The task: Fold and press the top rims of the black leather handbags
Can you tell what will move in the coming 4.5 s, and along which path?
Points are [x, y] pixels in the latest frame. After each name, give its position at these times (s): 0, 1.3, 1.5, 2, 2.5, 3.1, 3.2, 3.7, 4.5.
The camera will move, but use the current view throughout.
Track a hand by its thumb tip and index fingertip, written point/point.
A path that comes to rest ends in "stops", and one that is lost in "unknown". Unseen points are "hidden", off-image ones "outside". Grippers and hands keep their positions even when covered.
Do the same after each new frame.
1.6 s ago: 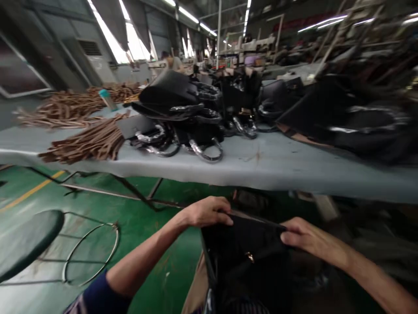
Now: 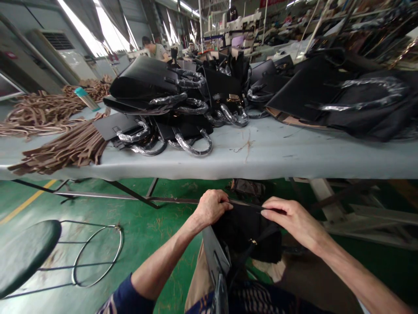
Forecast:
black leather handbag with gold clasp: [243, 244] [243, 242] [243, 241] [240, 245] [254, 250] [280, 289] [286, 300] [291, 299] [304, 295]
right hand: [262, 210]/[263, 218] [261, 211]/[264, 218] [258, 208]/[258, 213] [239, 204]/[241, 210] [265, 204]/[259, 206] [306, 251]/[294, 252] [316, 253]/[297, 246] [330, 253]/[314, 250] [330, 247]/[314, 240]

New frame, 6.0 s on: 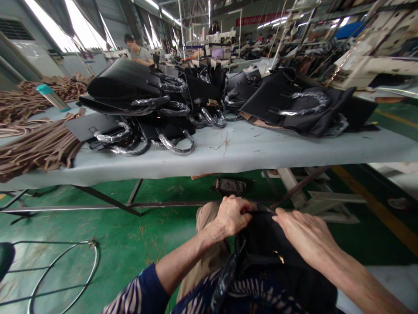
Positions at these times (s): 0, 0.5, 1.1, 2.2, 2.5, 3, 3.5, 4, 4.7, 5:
left hand: [250, 217]/[252, 214] [246, 206]/[247, 208] [241, 206]/[242, 208] [244, 207]/[245, 209] [246, 210]/[246, 211] [248, 211]/[247, 210] [247, 211]/[250, 204] [250, 208]/[252, 204] [250, 225]/[259, 203] [256, 216]/[261, 204]
right hand: [277, 217]/[279, 222] [275, 216]/[278, 221] [272, 215]/[277, 224] [272, 215]/[275, 224] [274, 215]/[271, 218] [267, 214]/[266, 220] [268, 214]/[270, 223] [261, 211]/[262, 218] [283, 216]/[286, 226] [279, 215]/[282, 224]

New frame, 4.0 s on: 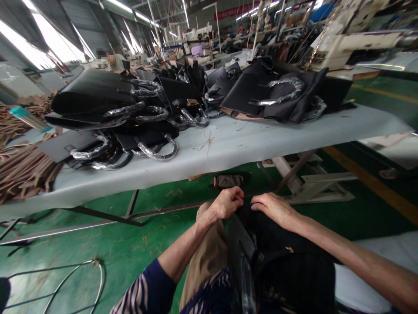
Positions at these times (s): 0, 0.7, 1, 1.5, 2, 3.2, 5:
black leather handbag with gold clasp: [278, 257] [278, 256] [276, 255] [280, 256] [279, 256] [278, 251] [271, 253]
left hand: [242, 204]/[244, 200] [241, 222]/[249, 198] [246, 212]/[251, 199] [253, 208]/[254, 209] [249, 206]/[250, 205] [250, 205]/[248, 191] [242, 207]/[241, 208]
right hand: [253, 205]/[255, 212] [272, 209]/[277, 218] [269, 208]/[273, 216] [270, 206]/[276, 215] [270, 207]/[274, 214] [255, 202]/[247, 195] [242, 201]/[242, 207]

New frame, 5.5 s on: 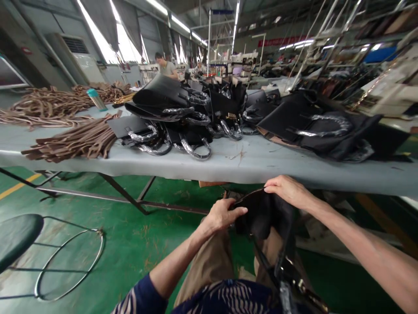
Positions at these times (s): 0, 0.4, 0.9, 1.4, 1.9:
black leather handbag with gold clasp: [273, 235] [233, 239] [230, 268] stops
right hand: [266, 189]/[268, 195] [252, 209]/[261, 222] [242, 230]/[252, 245] stops

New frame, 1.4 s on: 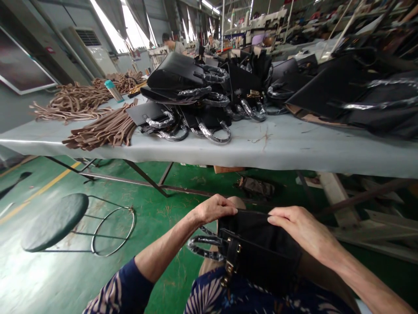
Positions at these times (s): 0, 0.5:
left hand: [239, 212]/[238, 220] [247, 217]/[247, 220]

